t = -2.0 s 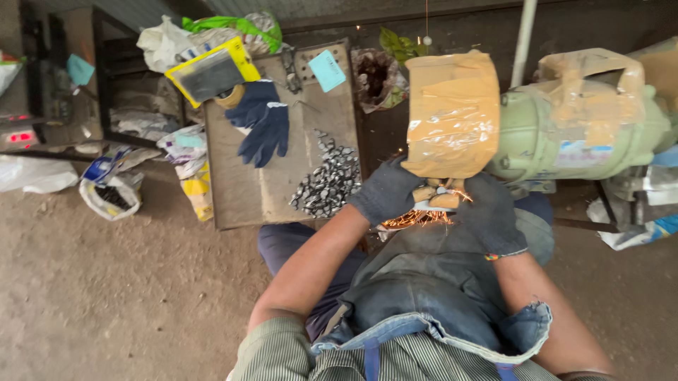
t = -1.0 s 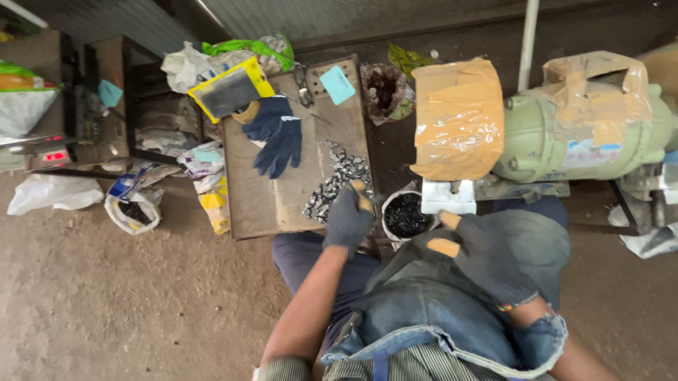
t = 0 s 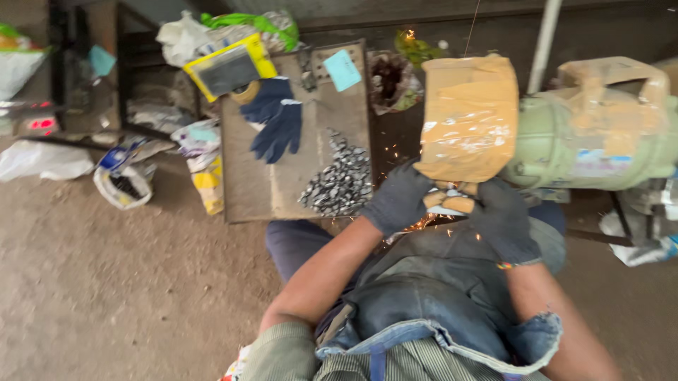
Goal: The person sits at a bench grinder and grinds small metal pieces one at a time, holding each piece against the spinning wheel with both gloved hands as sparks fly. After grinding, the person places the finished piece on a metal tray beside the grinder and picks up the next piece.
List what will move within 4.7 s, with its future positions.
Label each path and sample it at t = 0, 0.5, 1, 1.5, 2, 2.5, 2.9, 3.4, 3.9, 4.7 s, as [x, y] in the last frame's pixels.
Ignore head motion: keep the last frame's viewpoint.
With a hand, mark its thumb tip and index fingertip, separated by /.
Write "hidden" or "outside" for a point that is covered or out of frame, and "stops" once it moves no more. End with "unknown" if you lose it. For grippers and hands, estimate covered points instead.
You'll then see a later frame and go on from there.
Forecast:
small metal piece: hidden hidden hidden hidden [460, 226] [456, 195] [458, 201] hidden hidden hidden
small metal piece: hidden hidden hidden hidden hidden hidden hidden hidden [442, 211] [457, 203]
left hand: [441, 196]/[442, 182] [356, 187]/[349, 169] [345, 187]/[350, 173] [348, 194]/[348, 179] [436, 241]/[445, 226] [442, 197]/[444, 184] [438, 213]/[444, 197] [348, 206]/[352, 190] [435, 215]/[431, 199] [441, 217]/[441, 204]
right hand: [453, 203]/[459, 185] [428, 243]/[435, 232] [439, 243]/[447, 229] [432, 241]/[439, 225] [456, 237]/[452, 217] [453, 208]/[461, 188] [453, 211]/[468, 198] [438, 239]/[440, 225] [446, 235]/[453, 211] [452, 220]/[465, 204]

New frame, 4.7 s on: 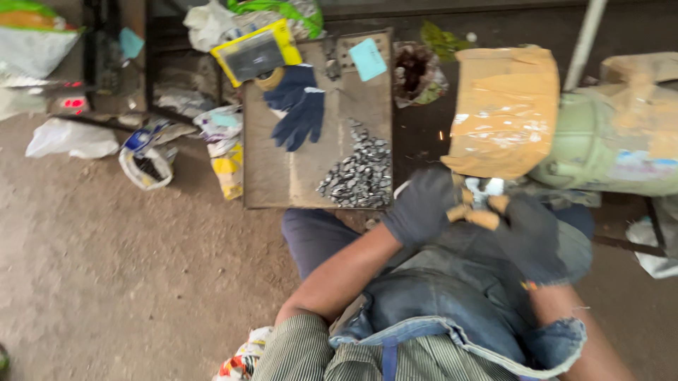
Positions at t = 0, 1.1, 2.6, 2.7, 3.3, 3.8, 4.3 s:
small metal piece: hidden hidden hidden [409, 202] [481, 194] [474, 225] hidden
left hand: [461, 214]/[462, 201] [463, 212]/[465, 186] [381, 188]/[381, 175] [405, 206]/[407, 195] [471, 195]/[472, 179] [459, 232]/[463, 215] [384, 202]/[388, 188]
right hand: [473, 218]/[488, 202] [476, 211]/[486, 195] [447, 236]/[452, 220] [446, 237]/[446, 220] [472, 205]/[485, 189] [470, 238]/[485, 221] [452, 233]/[461, 223]

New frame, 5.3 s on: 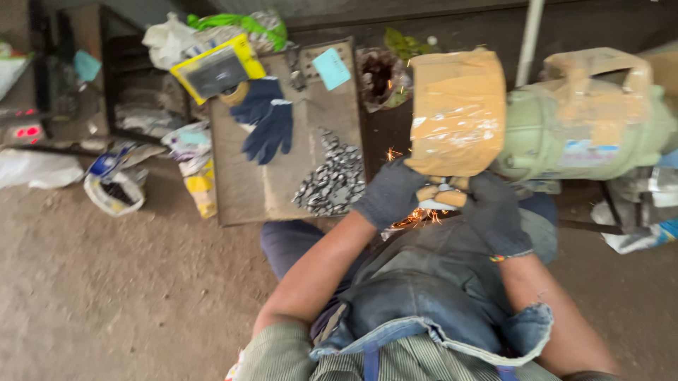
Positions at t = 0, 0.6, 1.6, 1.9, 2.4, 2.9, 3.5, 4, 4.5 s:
left hand: [433, 190]/[433, 179] [352, 210]/[357, 190] [436, 192]/[434, 179] [433, 199]/[433, 190] [379, 224]/[374, 194] [355, 192]/[351, 178] [432, 196]/[424, 176] [432, 190]/[432, 178] [395, 227]/[398, 205]
right hand: [443, 198]/[450, 180] [432, 234]/[438, 221] [443, 202]/[450, 182] [445, 201]/[456, 184] [431, 236]/[436, 223] [425, 237]/[433, 222] [443, 206]/[458, 192] [443, 199]/[449, 178] [430, 241]/[431, 230]

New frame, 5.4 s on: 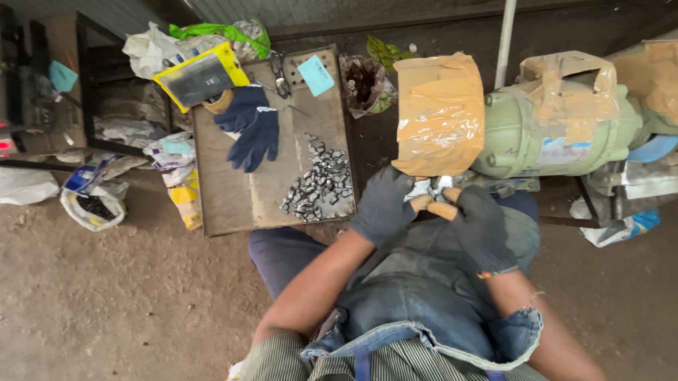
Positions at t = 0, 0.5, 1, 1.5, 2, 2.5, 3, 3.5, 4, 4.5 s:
small metal piece: hidden hidden hidden [425, 214] [433, 194] [420, 234] hidden hidden hidden hidden
left hand: [424, 197]/[418, 177] [423, 196]/[425, 181] [345, 200]/[341, 182] [417, 215]/[411, 206] [422, 199]/[422, 185] [406, 242]/[412, 230] [370, 216]/[373, 202] [421, 197]/[420, 180] [421, 196]/[420, 185] [331, 205]/[330, 186]
right hand: [433, 206]/[446, 191] [430, 200]/[439, 183] [415, 239]/[421, 225] [426, 232]/[431, 210] [432, 206]/[439, 190] [428, 250]/[421, 239] [415, 245]/[421, 228] [432, 208]/[447, 197] [430, 198]/[438, 182] [415, 236]/[418, 224]

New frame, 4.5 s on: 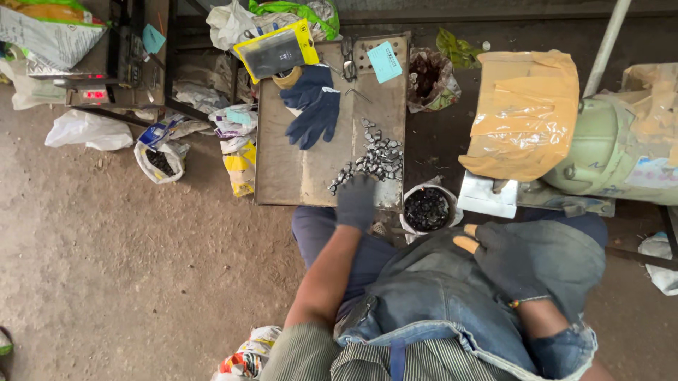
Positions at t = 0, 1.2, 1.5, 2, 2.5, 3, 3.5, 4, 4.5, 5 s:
small metal piece: hidden [487, 195] [481, 232] hidden hidden hidden hidden hidden hidden hidden
small metal piece: hidden hidden hidden hidden hidden hidden hidden [446, 219] [491, 201] [489, 200]
left hand: [377, 195]/[379, 176] [477, 199]/[477, 187] [466, 236]/[472, 224] [381, 176]/[378, 169] [474, 198]/[471, 180] [476, 197]/[474, 186] [385, 184]/[384, 171] [432, 214]/[434, 200] [472, 207]/[469, 191] [477, 202]/[480, 187]
right hand: [460, 241]/[466, 228] [484, 203]/[498, 188] [481, 243]/[492, 227] [460, 243]/[464, 233] [485, 213]/[499, 201] [482, 205]/[495, 189] [464, 245]/[472, 232] [460, 247]/[472, 220] [484, 223]/[507, 196] [485, 212]/[497, 196]

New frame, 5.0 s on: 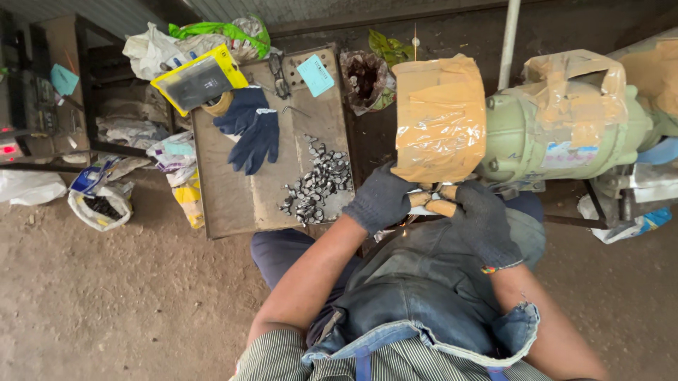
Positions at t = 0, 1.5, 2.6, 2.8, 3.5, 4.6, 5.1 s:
left hand: [425, 199]/[425, 184] [423, 213]/[422, 196] [341, 219]/[337, 204] [320, 209]/[318, 191] [425, 193]/[424, 171] [330, 198]/[323, 184] [425, 208]/[417, 186]
right hand: [434, 207]/[442, 190] [439, 214]/[451, 198] [421, 244]/[427, 229] [415, 243]/[420, 227] [432, 204]/[446, 189] [417, 241]/[423, 224] [436, 216]/[446, 194]

